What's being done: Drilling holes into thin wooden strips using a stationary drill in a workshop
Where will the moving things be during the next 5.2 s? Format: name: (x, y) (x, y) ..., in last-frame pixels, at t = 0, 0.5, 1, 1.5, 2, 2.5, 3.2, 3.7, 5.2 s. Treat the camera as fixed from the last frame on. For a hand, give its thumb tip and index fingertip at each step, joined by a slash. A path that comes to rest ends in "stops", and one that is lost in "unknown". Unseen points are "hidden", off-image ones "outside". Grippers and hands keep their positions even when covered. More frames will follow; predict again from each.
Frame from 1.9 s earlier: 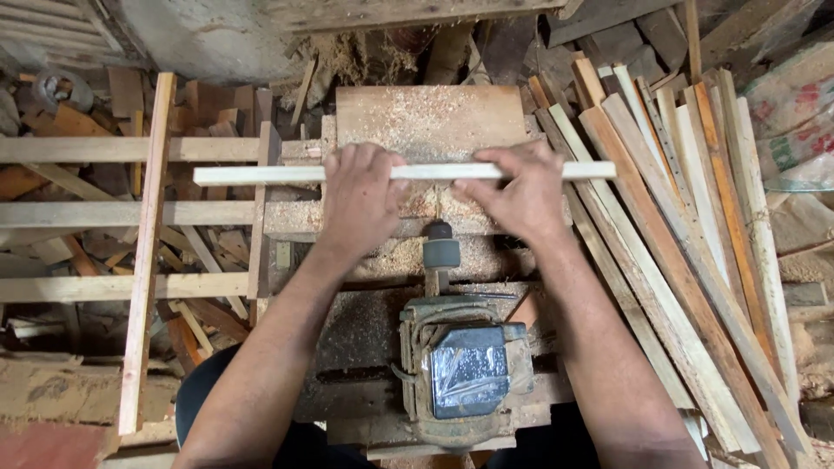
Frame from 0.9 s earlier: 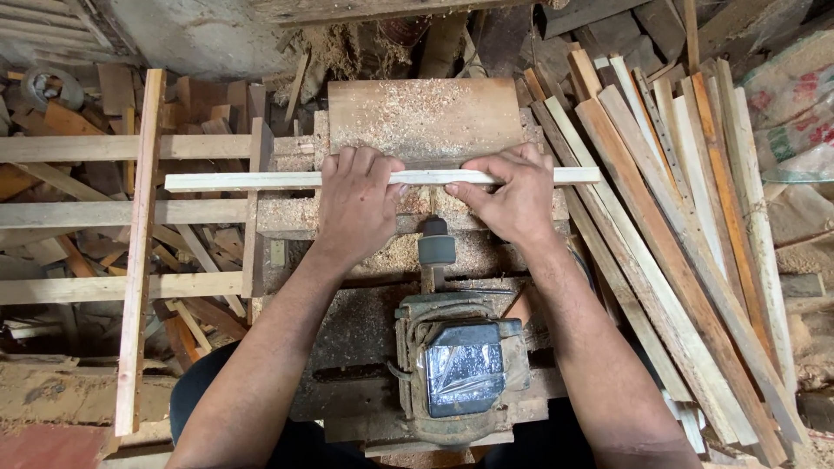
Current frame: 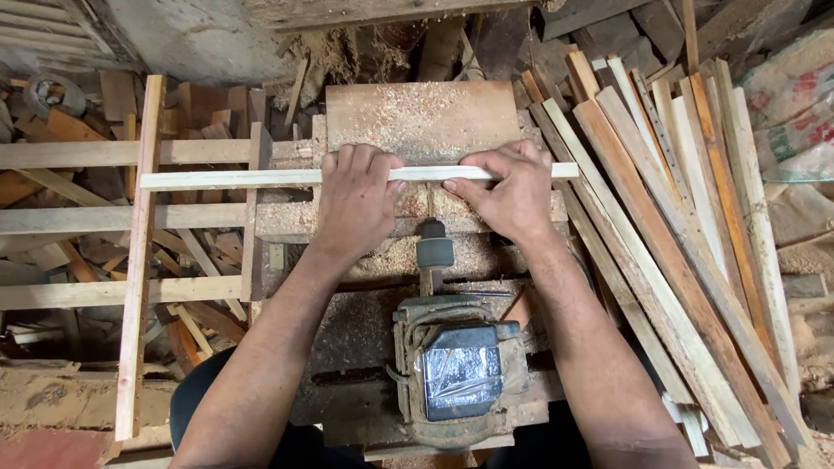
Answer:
long thin pale wooden strip: (360, 176) (358, 181) (339, 175) (338, 175) (337, 176) (322, 174) (312, 179) (308, 178) (276, 177)

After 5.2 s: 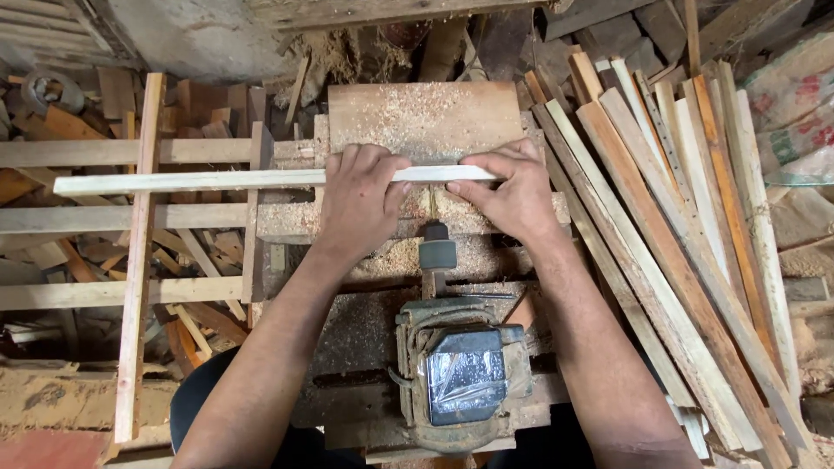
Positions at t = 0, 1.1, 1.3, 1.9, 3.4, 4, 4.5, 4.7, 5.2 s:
long thin pale wooden strip: (279, 179) (261, 178) (261, 182) (257, 187) (233, 189) (218, 183) (219, 187) (219, 188) (241, 192)
right hand: (456, 188)/(465, 168) (450, 190)/(458, 168) (450, 188)/(458, 168) (452, 189)/(459, 169) (452, 184)/(454, 163) (444, 187)/(443, 167) (444, 187)/(445, 170) (446, 188)/(445, 173) (453, 180)/(456, 159)

